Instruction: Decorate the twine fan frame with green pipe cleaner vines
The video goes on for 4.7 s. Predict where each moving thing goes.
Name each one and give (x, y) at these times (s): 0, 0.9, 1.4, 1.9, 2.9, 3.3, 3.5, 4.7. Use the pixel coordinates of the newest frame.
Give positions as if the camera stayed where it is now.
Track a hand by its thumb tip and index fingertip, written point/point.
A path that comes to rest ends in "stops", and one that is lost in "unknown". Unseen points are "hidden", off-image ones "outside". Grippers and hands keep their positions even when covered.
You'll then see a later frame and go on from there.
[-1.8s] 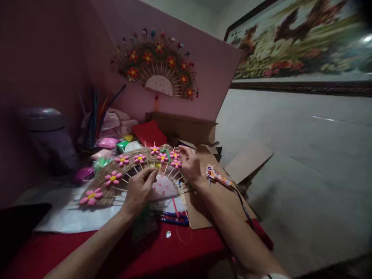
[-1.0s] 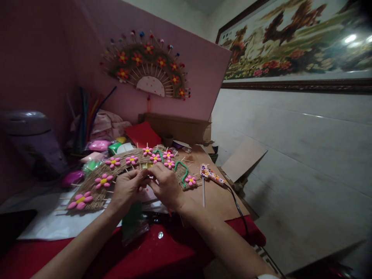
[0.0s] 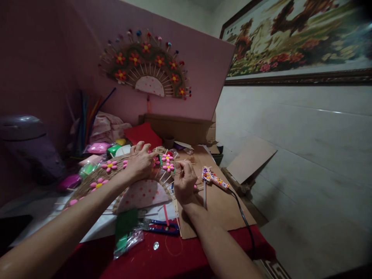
left hand: (156, 164)/(158, 155) (152, 153)/(158, 151) (154, 158)/(157, 156) (150, 153)/(156, 153) (149, 154)/(154, 156) (147, 152)/(153, 152) (131, 153)/(139, 146) (130, 178)/(137, 170)
right hand: (178, 165)/(175, 166) (180, 166)/(177, 163) (181, 165)/(177, 161) (181, 165)/(175, 159) (176, 165)/(174, 161) (175, 165)/(173, 163) (181, 164)/(177, 161) (178, 163)/(182, 162)

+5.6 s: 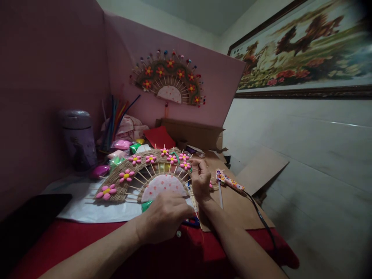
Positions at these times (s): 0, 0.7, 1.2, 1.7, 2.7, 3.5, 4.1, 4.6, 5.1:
left hand: (188, 213)/(193, 219) (219, 273)/(199, 262) (212, 250)/(192, 248) (210, 248)/(191, 248) (211, 248)/(193, 248) (212, 247)/(192, 248) stops

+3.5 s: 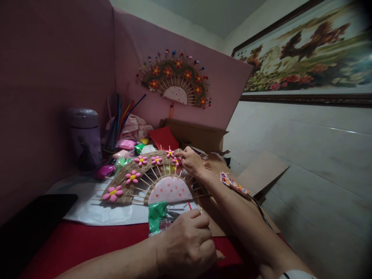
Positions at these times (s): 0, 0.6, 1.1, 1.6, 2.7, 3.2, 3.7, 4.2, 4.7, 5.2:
left hand: (225, 254)/(204, 254) (223, 252)/(204, 253) (222, 252)/(204, 252) (223, 252)/(204, 252) (175, 174)/(178, 173) (177, 174)/(174, 182) (181, 178)/(178, 184) (177, 170)/(184, 164) (180, 168)/(186, 164) (180, 169)/(184, 166)

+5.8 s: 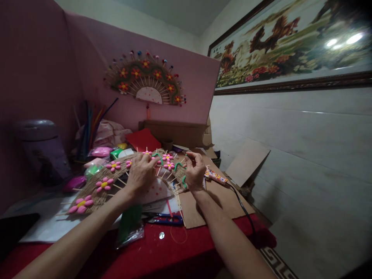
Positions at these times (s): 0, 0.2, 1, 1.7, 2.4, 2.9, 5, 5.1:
left hand: (155, 165)/(161, 160) (140, 156)/(142, 154) (146, 163)/(149, 164) (163, 175)/(165, 170) (143, 158)/(144, 159) (161, 175)/(159, 177) (156, 173)/(161, 171) (157, 173)/(159, 173)
right hand: (187, 156)/(186, 154) (186, 156)/(183, 159) (192, 154)/(193, 153) (176, 162)/(176, 164) (155, 184)/(158, 191) (130, 250)/(133, 236) (136, 252)/(128, 250) (132, 248)/(129, 243)

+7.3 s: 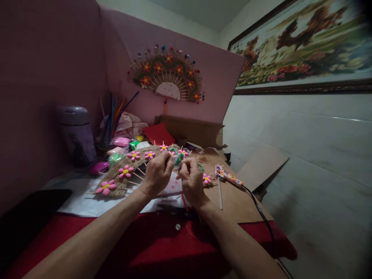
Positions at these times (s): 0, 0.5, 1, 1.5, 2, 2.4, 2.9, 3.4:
clear plastic bag of green clay: (177, 164) (178, 165) (178, 167) (178, 164) (181, 163) (178, 163) (181, 164) (182, 156)
left hand: (172, 159)/(171, 165) (171, 162)/(172, 165) (171, 162)/(177, 163) (173, 161)/(175, 160) (172, 162)/(175, 167) (169, 164)/(174, 165) (175, 165)/(180, 165) (173, 156)/(173, 156)
right hand: (182, 165)/(180, 167) (182, 168)/(180, 170) (183, 168)/(181, 169) (182, 169)/(181, 172) (181, 167)/(181, 172) (180, 168)/(180, 172) (182, 169)/(181, 173) (187, 155)/(186, 154)

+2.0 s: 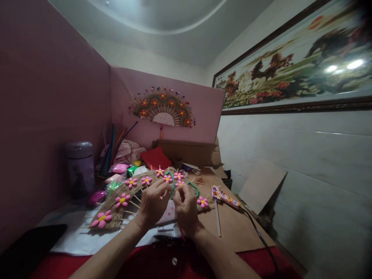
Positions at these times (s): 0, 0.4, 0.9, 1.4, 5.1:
clear plastic bag of green clay: (173, 191) (172, 191) (174, 191) (175, 184) (182, 188)
left hand: (168, 188)/(171, 192) (166, 190)/(170, 190) (171, 190)/(176, 190) (168, 182)/(168, 182) (169, 187)/(168, 183)
right hand: (177, 193)/(177, 197) (176, 194)/(176, 197) (178, 195)/(177, 198) (181, 180)/(181, 179) unknown

